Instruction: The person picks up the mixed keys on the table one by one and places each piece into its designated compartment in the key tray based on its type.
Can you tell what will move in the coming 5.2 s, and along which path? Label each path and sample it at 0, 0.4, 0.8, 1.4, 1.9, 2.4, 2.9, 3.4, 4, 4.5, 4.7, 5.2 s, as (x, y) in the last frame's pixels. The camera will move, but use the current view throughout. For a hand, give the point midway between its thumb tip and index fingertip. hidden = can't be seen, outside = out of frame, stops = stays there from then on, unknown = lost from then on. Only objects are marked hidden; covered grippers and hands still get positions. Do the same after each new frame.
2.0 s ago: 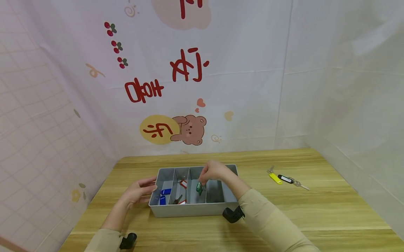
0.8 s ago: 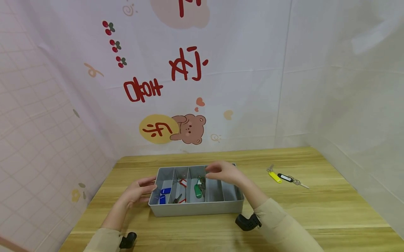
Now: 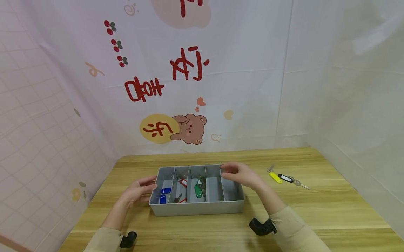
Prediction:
key with black tag: (292, 181) (292, 181) (292, 181) (292, 181) (292, 181) (292, 181) (292, 181) (292, 181) (292, 181) (292, 181) (283, 178) (283, 178)
right hand: (222, 172) (229, 173) (234, 174) (247, 174) (258, 173) (268, 173) (280, 169) (289, 171) (293, 176) (295, 181) stops

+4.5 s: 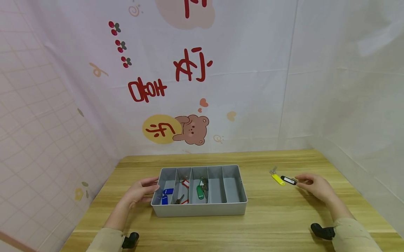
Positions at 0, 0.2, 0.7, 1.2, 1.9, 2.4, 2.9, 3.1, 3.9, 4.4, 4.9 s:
key with black tag: (290, 181) (290, 181) (290, 181) (291, 182) (291, 180) (285, 176) (274, 173) (268, 173) (244, 169) (230, 171) (220, 173)
right hand: (298, 183) (298, 184) (298, 184) (299, 182) (295, 176) (288, 170) (277, 166) (271, 165) (246, 161) (231, 164) (220, 166)

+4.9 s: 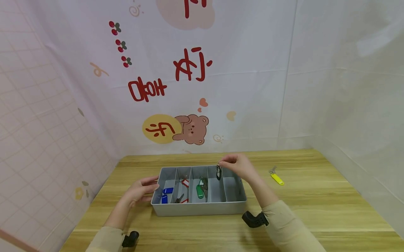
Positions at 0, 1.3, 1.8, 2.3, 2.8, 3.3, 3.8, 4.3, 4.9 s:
key with black tag: (219, 172) (216, 182) (213, 193) stops
right hand: (219, 165) (216, 176) (217, 174) (219, 171) (224, 170) (230, 171) (238, 174) (248, 173) (260, 170)

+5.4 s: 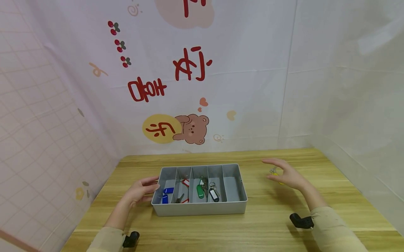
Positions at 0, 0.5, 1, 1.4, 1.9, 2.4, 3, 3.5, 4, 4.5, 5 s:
key with yellow tag: (275, 173) (275, 173) (275, 173) (275, 173) (275, 173) (276, 177) (277, 178) (276, 178) (272, 176) (268, 171) (264, 167)
right hand: (266, 171) (272, 172) (276, 171) (278, 170) (277, 171) (275, 172) (273, 174) (273, 173) (271, 168) (269, 165) (266, 161)

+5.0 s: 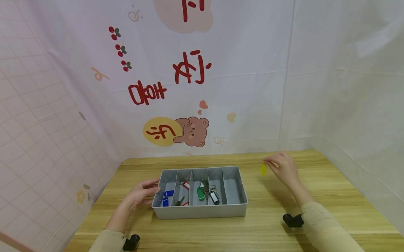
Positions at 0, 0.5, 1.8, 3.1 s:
key with yellow tag: (263, 169) (261, 160) (243, 167) (235, 182)
right hand: (266, 162) (264, 153) (245, 160) (236, 176)

